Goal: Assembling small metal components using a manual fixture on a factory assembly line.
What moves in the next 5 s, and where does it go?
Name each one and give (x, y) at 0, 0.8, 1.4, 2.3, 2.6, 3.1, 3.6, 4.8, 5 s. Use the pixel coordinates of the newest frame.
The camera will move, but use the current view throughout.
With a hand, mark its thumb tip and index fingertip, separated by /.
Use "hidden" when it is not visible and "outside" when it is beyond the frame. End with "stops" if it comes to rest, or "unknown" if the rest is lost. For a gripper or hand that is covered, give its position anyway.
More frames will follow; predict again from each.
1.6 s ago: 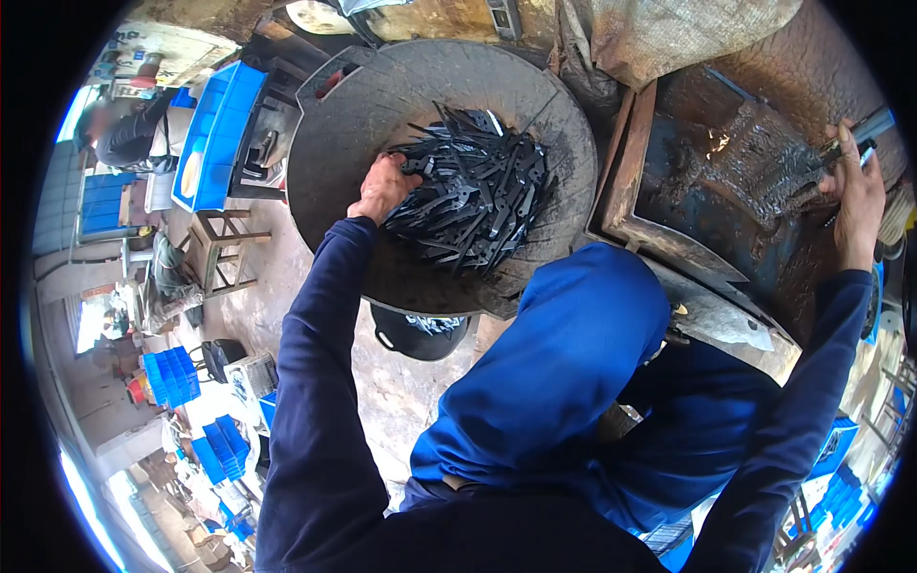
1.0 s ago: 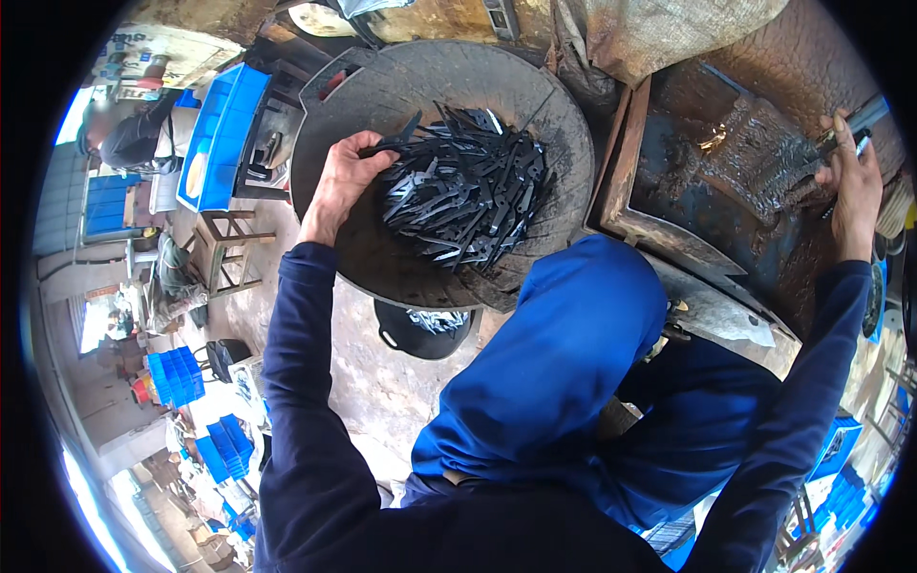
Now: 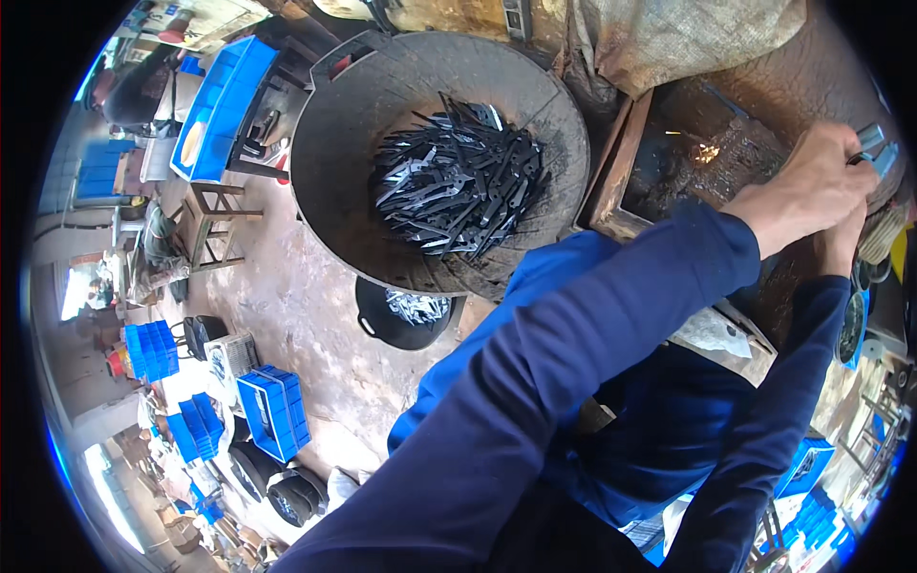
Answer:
hinged metal fixture with lever handle: (865, 139) (867, 151) (877, 157) (809, 304) (725, 366) stops
bunch of dark metal plier blanks: (877, 160) (835, 156) (846, 164) (805, 145) (764, 172) (743, 178) (768, 153) (794, 187) (763, 167)
bunch of ground metal plier blanks: (855, 172) (860, 180) hidden hidden (730, 341) (755, 307) (820, 273) (834, 281) (837, 288)
left hand: (863, 169)/(857, 178) (816, 170)/(808, 167) (827, 180)/(818, 181) (794, 170)/(779, 173) (755, 180)/(735, 173) (725, 191)/(724, 194) (757, 173)/(751, 178) (787, 214)/(783, 210) (753, 178)/(750, 178)
right hand: (836, 167)/(832, 151) (839, 168)/(839, 153) (843, 178)/(849, 157) (778, 287)/(786, 264) (727, 347)/(728, 323) (736, 324)/(730, 302) (809, 253)/(799, 239) (826, 252)/(817, 238) (829, 262)/(821, 248)

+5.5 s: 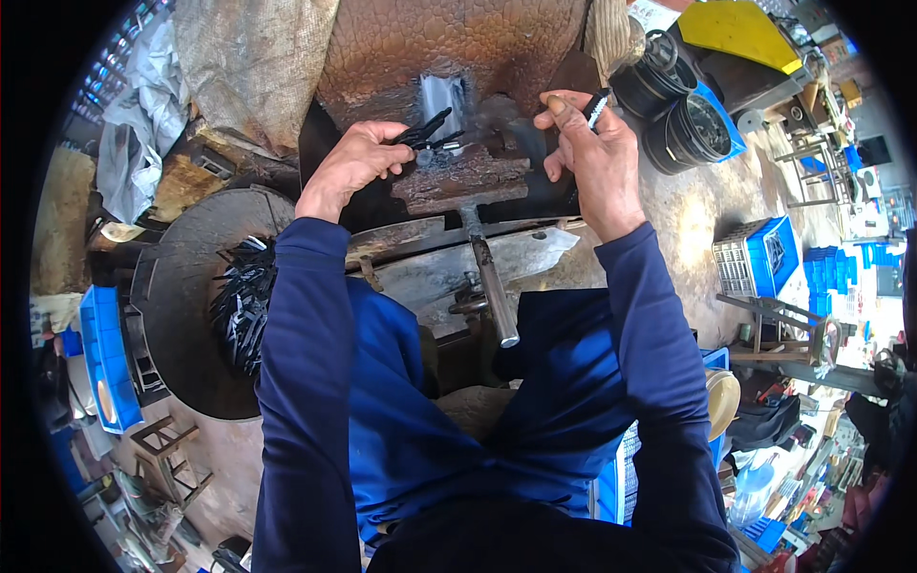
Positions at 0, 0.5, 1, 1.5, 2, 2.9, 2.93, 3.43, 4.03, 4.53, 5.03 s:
hinged metal fixture with lever handle: (491, 286) (491, 286) (494, 294) (477, 163) (450, 25) (451, 37) (452, 39) (445, 45) (443, 45) (452, 27) (499, 191)
bunch of dark metal plier blanks: (421, 132) (417, 128) (378, 114) (326, 73) (348, 60) (342, 54) (342, 54) (338, 52) (337, 53) (324, 45) (342, 50)
bunch of ground metal plier blanks: (593, 112) (590, 138) (551, 93) (513, 55) (478, 25) (471, 22) (472, 22) (470, 22) (468, 22) (472, 21) (514, 176)
left hand: (411, 156)/(416, 153) (403, 147)/(403, 148) (375, 130)/(372, 132) (334, 90)/(335, 90) (345, 69)/(371, 79) (344, 68)/(364, 74) (343, 68)/(363, 74) (336, 65)/(359, 73) (336, 64)/(359, 72) (346, 56)/(352, 62) (359, 64)/(373, 65)
right hand: (555, 103)/(545, 100) (556, 129)/(546, 126) (510, 281)/(474, 261) (471, 176)/(472, 153) (439, 32)/(454, 29) (441, 28)/(451, 27) (441, 28)/(450, 27) (439, 25)/(450, 25) (434, 25)/(442, 19) (439, 26)/(451, 22) (483, 205)/(475, 181)

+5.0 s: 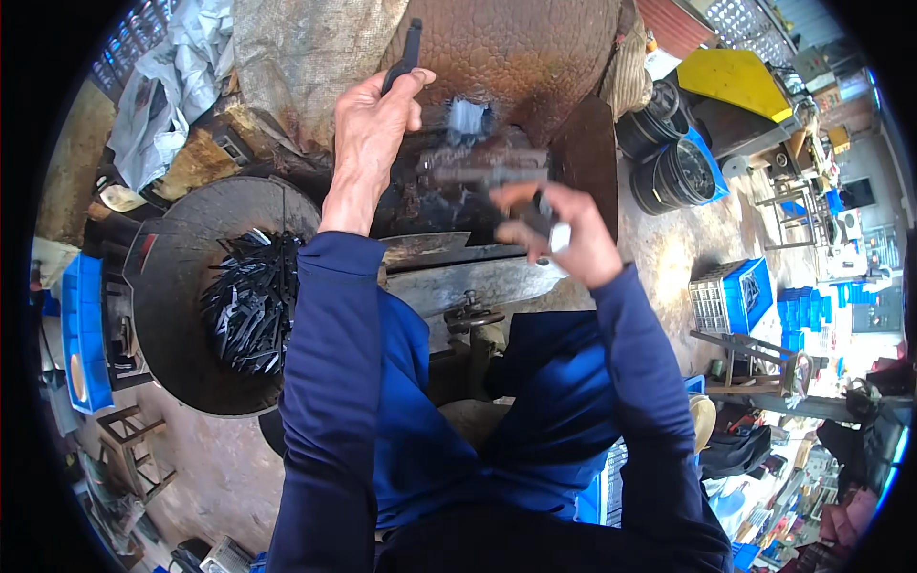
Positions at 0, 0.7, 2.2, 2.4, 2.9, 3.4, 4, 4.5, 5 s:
hinged metal fixture with lever handle: (533, 215) (510, 299) (510, 299) (510, 299) (510, 299) (510, 299) (518, 301) (522, 104) (506, 69)
bunch of dark metal plier blanks: (404, 60) (437, 149) (455, 159) (452, 158) (448, 144) (431, 133) (428, 119) (416, 70) (450, 73)
bunch of ground metal plier blanks: (542, 203) (566, 165) (593, 150) (596, 149) (607, 158) (585, 211) (566, 270) (566, 112) (551, 51)
single dark metal plier half: hidden (464, 161) (549, 152) (549, 156) (566, 158) hidden hidden hidden hidden
left hand: (419, 77)/(428, 81) (428, 158)/(421, 161) (434, 175)/(439, 178) (432, 174)/(441, 173) (436, 158)/(437, 155) (424, 144)/(418, 147) (420, 134)/(415, 138) (420, 89)/(422, 91) (442, 95)/(440, 99)
right hand: (512, 226)/(506, 204) (533, 170)/(526, 166) (564, 138)/(550, 136) (574, 138)/(554, 137) (595, 138)/(572, 138) (558, 212)/(549, 212) (518, 299)/(502, 276) (515, 108)/(519, 99) (504, 46)/(506, 49)

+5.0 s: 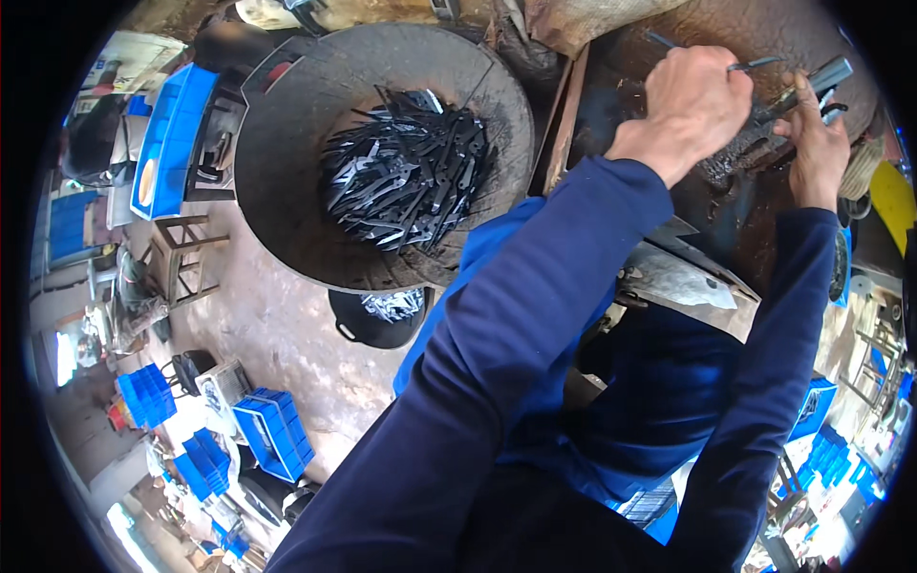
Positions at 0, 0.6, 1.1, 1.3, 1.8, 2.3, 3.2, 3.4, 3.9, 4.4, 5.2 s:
bunch of dark metal plier blanks: (751, 64) (763, 85) (764, 91) (766, 91) (770, 96) (772, 100) (777, 107) stops
bunch of ground metal plier blanks: (831, 113) (826, 104) (823, 98) (822, 97) (822, 98) (823, 97) (822, 99) (822, 99) (819, 101) stops
left hand: (735, 79)/(727, 80) (747, 103)/(739, 108) (748, 102)/(740, 101) (749, 104)/(742, 103) (750, 110)/(744, 109) (751, 115)/(746, 112) (760, 122)/(751, 119) stops

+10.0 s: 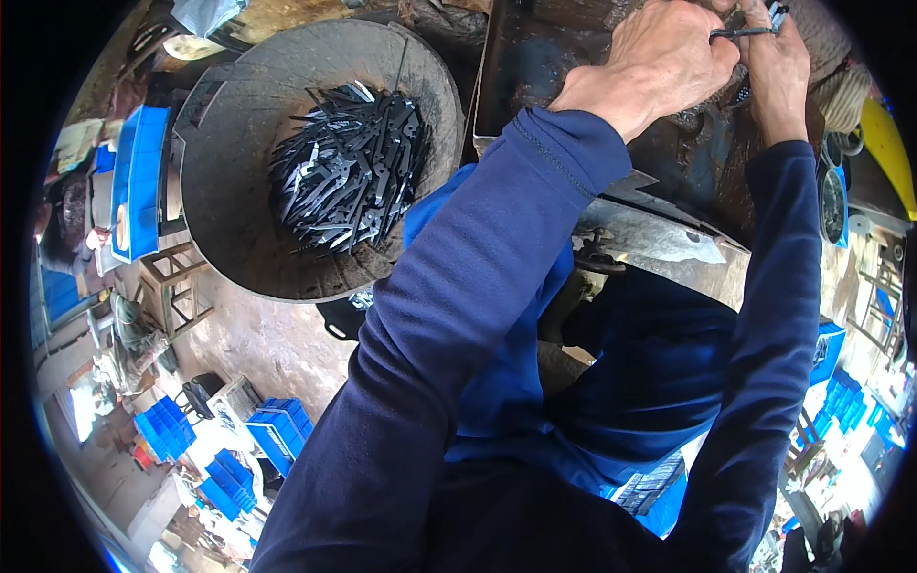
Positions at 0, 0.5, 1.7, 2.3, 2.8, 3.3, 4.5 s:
hinged metal fixture with lever handle: (736, 20) (737, 20) (729, 57) (715, 258) (665, 286) stops
bunch of dark metal plier blanks: (736, 33) (739, 33) outside (667, 7) (636, 69) (713, 44) hidden
bunch of ground metal plier blanks: (778, 17) (779, 17) (768, 17) (725, 219) (752, 167) (785, 127) (794, 195)
single dark metal plier half: hidden hidden hidden hidden hidden (739, 84) (783, 159)
left hand: (728, 42)/(712, 41) (730, 43)/(713, 39) (736, 2)/(706, 1) (668, 14)/(652, 13) (624, 65)/(608, 69) (716, 76)/(703, 90) (639, 82)/(638, 72)
right hand: outside/(740, 2) outside/(741, 2) outside/(735, 8) (689, 235)/(694, 196) (716, 191)/(707, 172) (764, 95)/(752, 89) (829, 157)/(809, 147)

